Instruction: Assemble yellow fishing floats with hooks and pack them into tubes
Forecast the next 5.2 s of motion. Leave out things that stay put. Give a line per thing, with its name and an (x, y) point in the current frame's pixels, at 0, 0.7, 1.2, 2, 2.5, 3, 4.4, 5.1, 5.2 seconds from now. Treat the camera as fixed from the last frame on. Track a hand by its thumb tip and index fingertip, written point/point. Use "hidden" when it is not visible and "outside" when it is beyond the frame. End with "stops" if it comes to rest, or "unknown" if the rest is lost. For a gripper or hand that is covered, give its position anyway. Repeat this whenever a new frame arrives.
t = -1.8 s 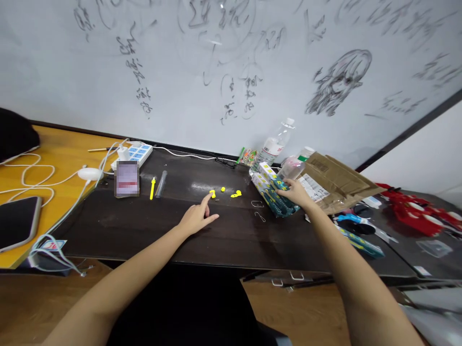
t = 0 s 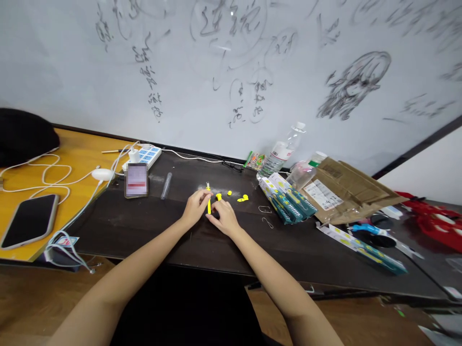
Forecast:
fishing hook with line loop: (267, 223) (267, 223) (267, 223) (267, 223) (267, 223) (267, 223) (246, 213) (231, 209) (228, 208)
left hand: (209, 195)/(212, 195) (213, 207)/(215, 207) (213, 208)/(216, 208) (209, 205)/(211, 205) (212, 205)/(212, 204) (210, 209)/(213, 200) (212, 208)/(213, 208) (213, 205)/(208, 208) (213, 204)/(209, 208)
right hand: (207, 214)/(211, 213) (216, 206)/(215, 212) (264, 217)/(264, 216) (242, 196)/(243, 196) (222, 197)/(225, 199) (212, 209)/(214, 204) (255, 217)/(249, 214) (209, 209)/(211, 211) (210, 209)/(214, 210)

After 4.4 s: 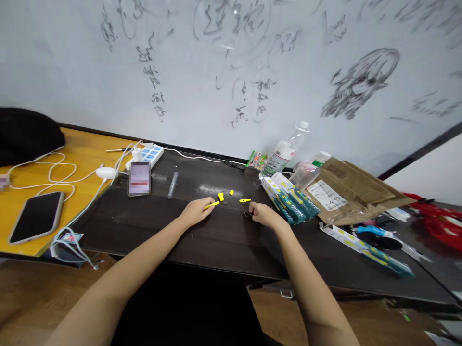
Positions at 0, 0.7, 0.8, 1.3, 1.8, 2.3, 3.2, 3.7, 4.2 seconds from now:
fishing hook with line loop: (248, 212) (232, 208) (229, 207) (215, 203) (215, 205) (215, 205) (216, 206) hidden hidden
right hand: (256, 217)/(250, 214) (210, 208)/(213, 210) (211, 208)/(216, 209) (217, 201)/(219, 202) (215, 203)/(216, 204) stops

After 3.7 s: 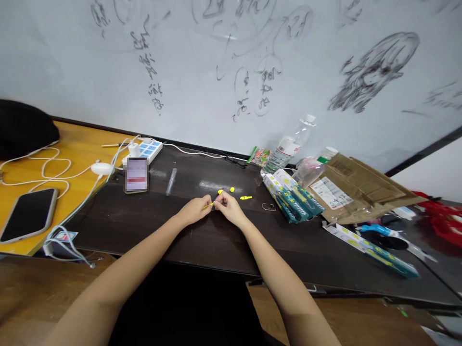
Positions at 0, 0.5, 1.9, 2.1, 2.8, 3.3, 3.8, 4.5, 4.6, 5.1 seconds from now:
fishing hook with line loop: hidden hidden (212, 198) (211, 198) hidden hidden hidden (184, 224) (184, 223) hidden
left hand: (212, 207)/(210, 209) (212, 206)/(209, 209) (213, 197)/(210, 203) (211, 196)/(210, 203) (211, 198)/(208, 201) (212, 197)/(208, 202) (211, 198)/(206, 203) (212, 200)/(211, 205) (212, 201)/(210, 205) (212, 208)/(208, 207)
right hand: (214, 202)/(218, 205) (212, 201)/(216, 202) (213, 201)/(211, 197) (213, 202)/(211, 197) (212, 202)/(209, 198) (213, 202)/(209, 197) (214, 203)/(206, 197) (213, 206)/(207, 200) (212, 207)/(207, 200) (211, 204)/(213, 206)

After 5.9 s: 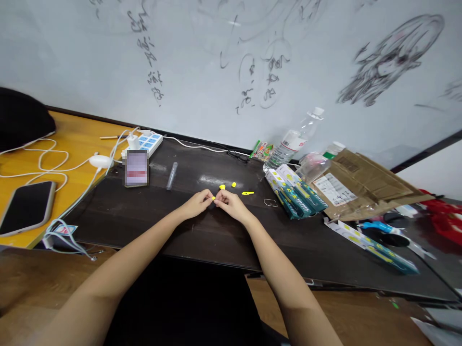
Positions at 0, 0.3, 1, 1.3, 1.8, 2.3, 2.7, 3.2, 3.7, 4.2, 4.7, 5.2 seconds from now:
long yellow float stem: (212, 198) (213, 197) (210, 199) (210, 200) (211, 202) (203, 203) (202, 204) (205, 207) (207, 200) (210, 193) (213, 186) (209, 186)
left hand: (213, 198)/(212, 201) (213, 197)/(212, 200) (210, 201)/(210, 201) (210, 202)/(211, 203) (211, 203)/(211, 204) (215, 198)/(209, 198) (215, 198)/(210, 199) (215, 196)/(211, 197) (214, 197)/(210, 200) (217, 198)/(212, 198) (198, 178)/(196, 173) (204, 179)/(206, 176)
right hand: (215, 202)/(217, 202) (215, 203)/(216, 204) (215, 201)/(216, 206) (215, 202)/(217, 206) (215, 201)/(216, 204) (215, 199)/(217, 203) (215, 198)/(218, 203) (216, 196)/(218, 199) (215, 198)/(218, 202) (217, 198)/(215, 197) (225, 188)/(228, 191) (219, 190)/(220, 193)

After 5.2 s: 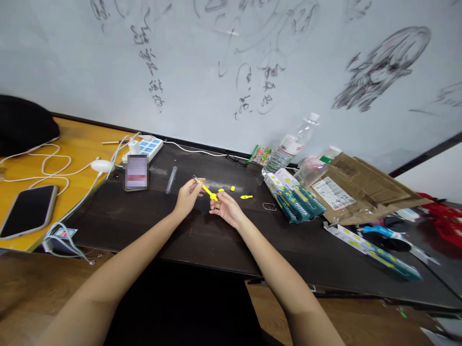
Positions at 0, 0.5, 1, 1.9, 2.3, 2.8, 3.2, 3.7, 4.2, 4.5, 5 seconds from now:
long yellow float stem: (207, 190) (202, 195) (199, 198) (196, 213) (194, 220) (193, 222) hidden hidden hidden hidden hidden
short yellow float tip: (246, 197) (246, 197) (246, 197) (240, 192) (221, 196) (220, 198) (218, 197) stops
fishing hook with line loop: hidden hidden (201, 215) (195, 225) (196, 230) stops
left hand: (203, 183)/(204, 180) (201, 182)/(203, 176) (203, 183)/(199, 182) (211, 193)/(212, 194) (213, 196)/(213, 200) (213, 196)/(213, 201) (211, 194)/(212, 201) (211, 195)/(211, 202) (212, 195)/(212, 203) (211, 195)/(211, 202) (210, 199)/(210, 201)
right hand: (217, 194)/(219, 197) (208, 206)/(208, 205) (205, 213)/(204, 210) (239, 195)/(239, 195) (220, 199)/(220, 198) (219, 200)/(219, 198) (216, 200)/(215, 198) stops

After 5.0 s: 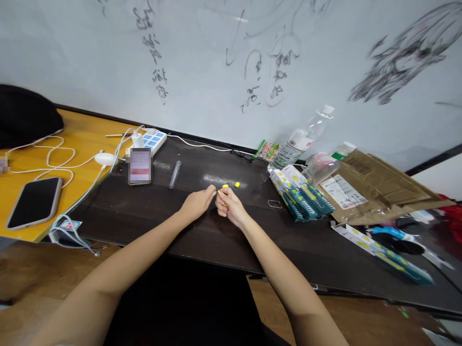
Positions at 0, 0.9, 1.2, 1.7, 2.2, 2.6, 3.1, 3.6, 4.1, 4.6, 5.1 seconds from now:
long yellow float stem: hidden (204, 210) (206, 209) (205, 213) (203, 206) (206, 206) (205, 216) (203, 205) (211, 196) stops
short yellow float tip: (221, 192) (227, 198) (231, 191) (227, 193) (218, 184) (222, 184) (226, 202) (223, 185) stops
clear plastic tube: (175, 174) (175, 174) (175, 174) (175, 174) (175, 174) (175, 174) (175, 174) (232, 168) (254, 170) (250, 170) (236, 176)
left hand: (214, 194)/(213, 196) (220, 194)/(216, 204) (220, 194)/(218, 203) (223, 199)/(222, 202) (217, 189)/(215, 194) (219, 191)/(219, 197) (221, 207)/(221, 214) (219, 193)/(217, 196) (218, 195)/(216, 198) (218, 195)/(216, 197) (211, 192)/(212, 191)
right hand: (220, 193)/(223, 194) (221, 198)/(225, 198) (227, 194)/(228, 190) (228, 193)/(227, 189) (232, 191)/(231, 184) (221, 190)/(217, 185) (176, 185)/(172, 181) (229, 179)/(232, 173) (244, 178)/(247, 169) (237, 181)/(240, 171) (223, 188)/(226, 179)

